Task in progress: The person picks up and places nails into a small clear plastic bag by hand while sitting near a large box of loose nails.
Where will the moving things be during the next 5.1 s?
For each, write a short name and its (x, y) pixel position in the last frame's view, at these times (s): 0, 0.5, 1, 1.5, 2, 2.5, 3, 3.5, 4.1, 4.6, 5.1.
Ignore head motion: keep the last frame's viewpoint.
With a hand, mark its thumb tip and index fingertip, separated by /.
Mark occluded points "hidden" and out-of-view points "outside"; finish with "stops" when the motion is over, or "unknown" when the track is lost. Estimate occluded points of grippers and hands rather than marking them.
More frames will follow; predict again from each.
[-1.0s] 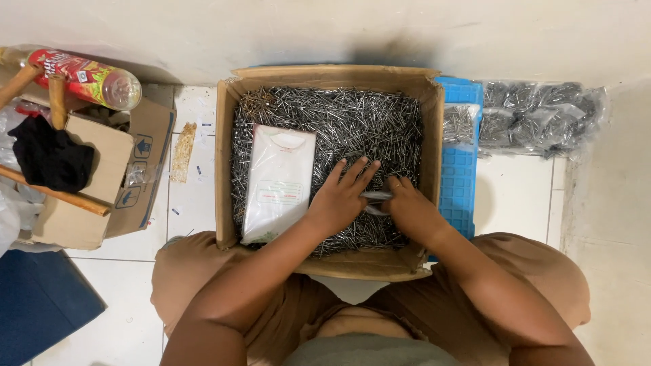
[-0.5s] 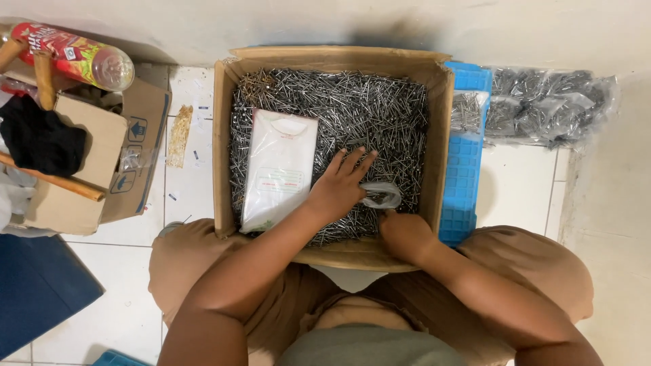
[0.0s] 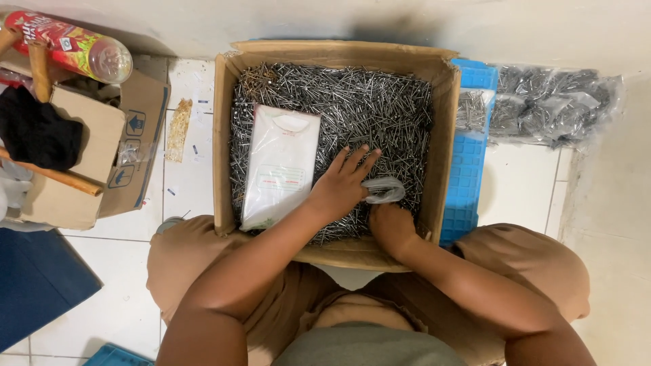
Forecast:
handful of metal nails: hidden hidden (386, 214) (387, 208) (392, 193) (386, 190) (386, 190) (384, 191) (385, 190) (379, 190) hidden
right hand: (383, 218)/(385, 217) (382, 217)/(385, 223) (388, 225)/(383, 218) (394, 222)/(388, 217) (400, 204)/(399, 204) (394, 191)/(389, 182) (395, 188)/(389, 183) (394, 190)/(388, 186) (394, 188)/(391, 189) (390, 196)/(383, 188) (387, 199)/(387, 193)

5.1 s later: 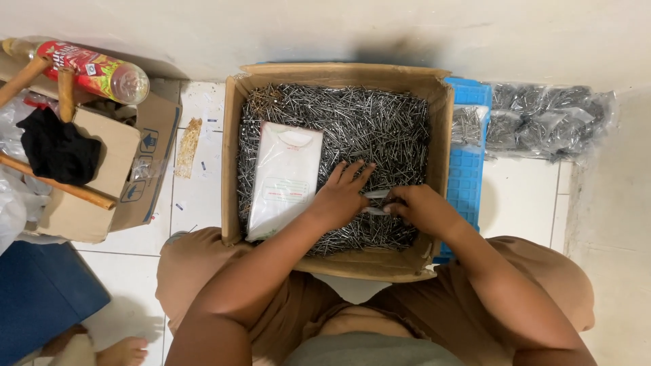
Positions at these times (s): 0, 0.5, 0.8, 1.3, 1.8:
right hand: (390, 210)/(389, 204) (394, 208)/(388, 204) (397, 206)/(389, 199) (397, 245)/(393, 238) (401, 236)/(393, 227)

